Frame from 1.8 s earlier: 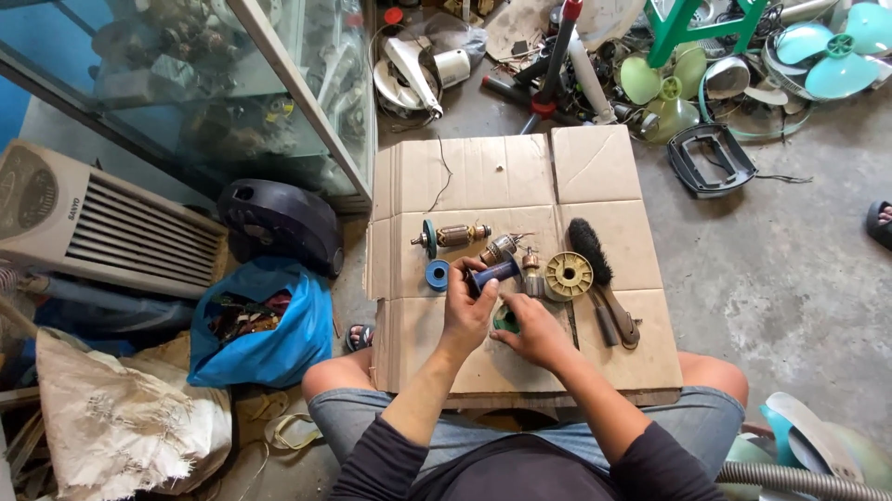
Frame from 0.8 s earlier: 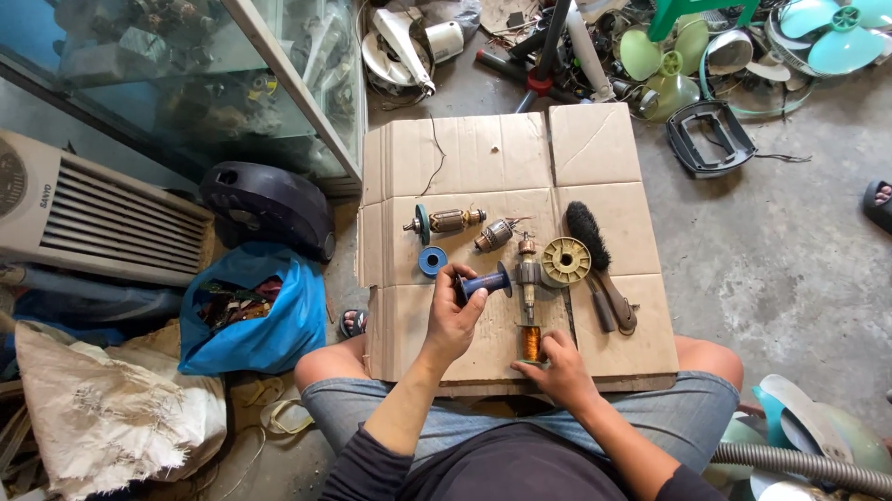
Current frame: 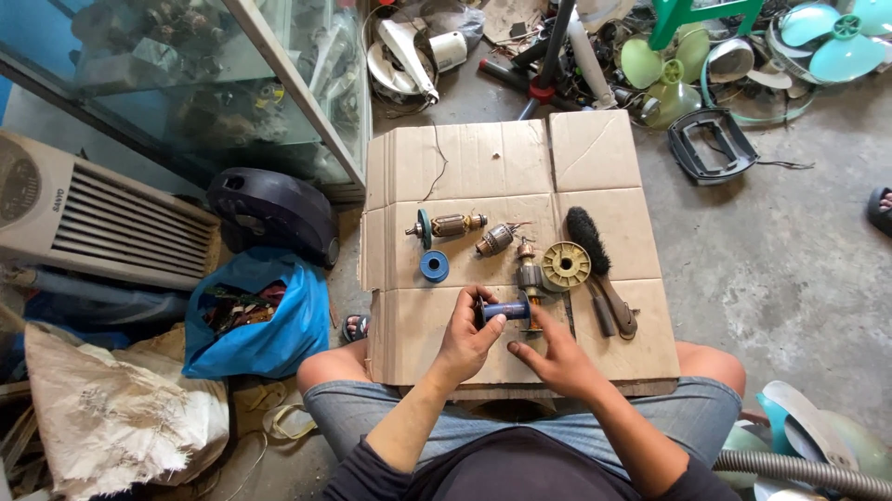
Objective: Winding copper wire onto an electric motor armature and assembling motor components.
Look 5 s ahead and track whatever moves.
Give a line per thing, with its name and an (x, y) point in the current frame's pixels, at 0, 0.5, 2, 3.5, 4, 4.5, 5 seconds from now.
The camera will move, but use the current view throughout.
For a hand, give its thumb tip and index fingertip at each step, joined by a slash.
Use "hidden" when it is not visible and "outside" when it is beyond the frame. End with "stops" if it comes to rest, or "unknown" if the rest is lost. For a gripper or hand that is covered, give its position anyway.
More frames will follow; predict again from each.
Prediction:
dark blue plastic spool: (505, 310) (516, 319) (515, 312) (514, 322) (513, 318) (504, 291) (499, 298)
left hand: (506, 321)/(491, 296) (516, 332)/(518, 309) (508, 326)/(512, 304) (508, 334)/(512, 303) (513, 329)/(517, 306) (502, 303)/(494, 282) (498, 305)/(486, 285)
right hand: (509, 350)/(517, 312) (522, 336)/(518, 334) (519, 342)/(523, 342) (532, 304)/(525, 305) (528, 323)/(532, 319) (520, 328)/(521, 333) (518, 319)/(515, 327)

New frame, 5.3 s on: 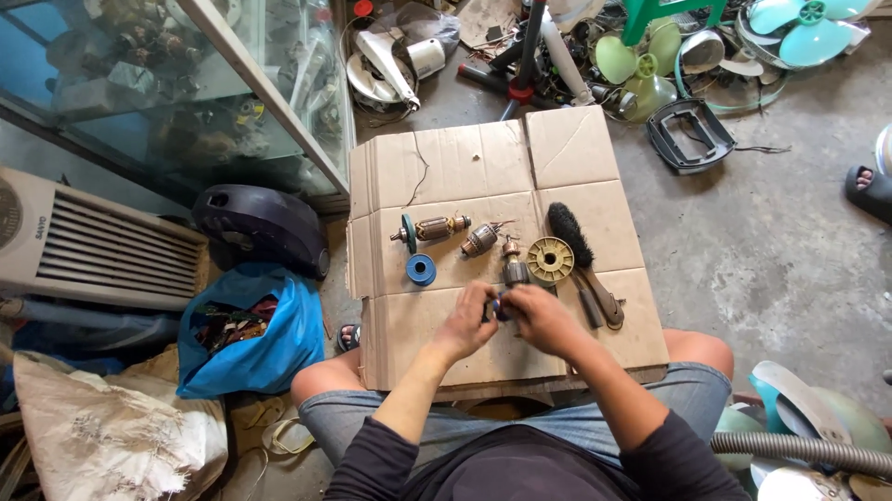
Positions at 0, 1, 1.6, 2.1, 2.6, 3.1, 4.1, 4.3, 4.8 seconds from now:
dark blue plastic spool: (498, 308) (484, 293) (482, 300) (483, 297) (503, 295) (487, 297) (504, 324) (490, 292) (494, 314)
left hand: (495, 318)/(496, 295) (484, 297)/(468, 282) (483, 306)/(468, 288) (486, 303)/(470, 286) (499, 307)/(490, 289) (486, 305)/(470, 282) (498, 336)/(496, 315) (489, 300)/(470, 283) (498, 321)/(483, 264)
right hand: (509, 310)/(505, 308) (509, 317)/(529, 315) (509, 306)/(526, 291) (501, 322)/(537, 310) (514, 332)/(512, 324) (510, 309)/(506, 306) (517, 306)/(510, 303) (506, 323)/(503, 321) (508, 310)/(505, 314)

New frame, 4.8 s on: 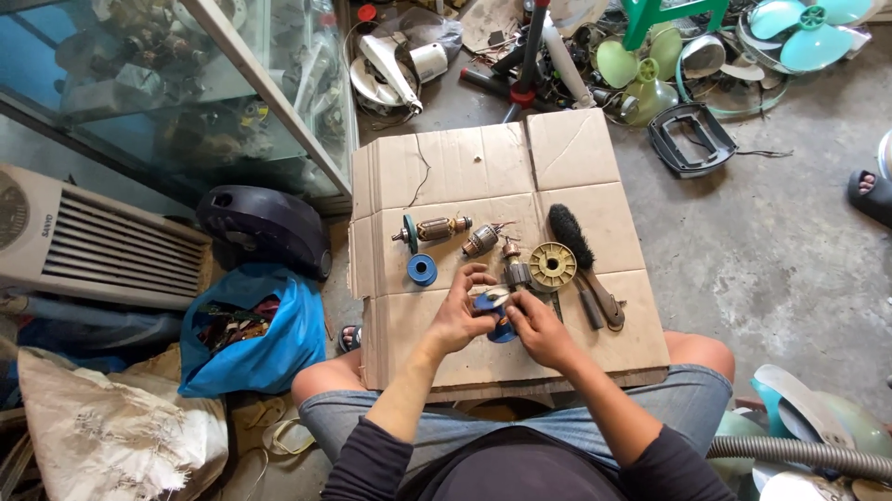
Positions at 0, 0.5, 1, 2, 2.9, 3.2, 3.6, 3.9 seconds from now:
dark blue plastic spool: (495, 315) (497, 291) (499, 328) (496, 304) (500, 301) (512, 329) (485, 292) (505, 327)
left hand: (499, 322)/(484, 265) (502, 306)/(491, 272) (491, 319)/(489, 306) (489, 310)/(476, 295) (492, 314)/(481, 287) (497, 329)/(503, 328) (488, 305)/(468, 291) (488, 328)/(488, 327)
right hand: (508, 311)/(505, 315) (510, 300)/(504, 304) (515, 298)/(519, 305) (512, 329)/(507, 325) (509, 327)/(515, 329) (518, 326)/(524, 327) (504, 326)/(509, 328) (514, 303)/(511, 300)

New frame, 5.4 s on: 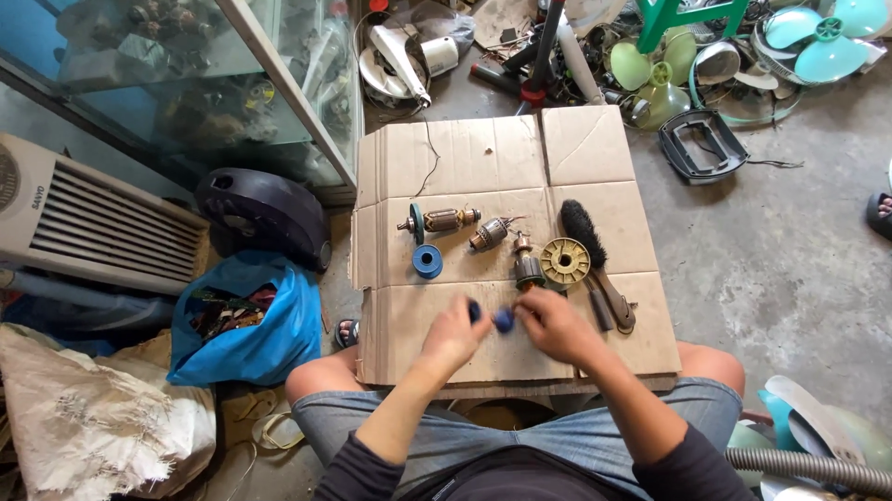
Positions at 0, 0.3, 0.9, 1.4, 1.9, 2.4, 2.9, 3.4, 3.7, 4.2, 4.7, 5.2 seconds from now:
dark blue plastic spool: (493, 317) (504, 322) (509, 343) (508, 352) (508, 342) (507, 346) (494, 351) (495, 357) (501, 355) (503, 364) (498, 355) (474, 314)
left hand: (490, 316)/(470, 312) (487, 309)/(494, 317) (500, 334)/(490, 337) (501, 342)/(494, 338) (500, 333)/(496, 330) (504, 350)/(497, 335) (493, 353)/(479, 337) (489, 346)/(475, 339) (496, 357)/(493, 348) (499, 365)/(494, 355) (496, 357)/(483, 345) (476, 313)/(456, 315)
right hand: (518, 315)/(517, 314) (517, 321)/(510, 321) (519, 309)/(519, 310) (522, 314)/(521, 313) (522, 306)/(522, 305) (523, 313)/(519, 311) (519, 313)/(518, 312) (515, 327)/(511, 324) (508, 343)/(504, 346) (518, 322)/(510, 324) (516, 325)/(519, 326) (511, 335)/(511, 335)

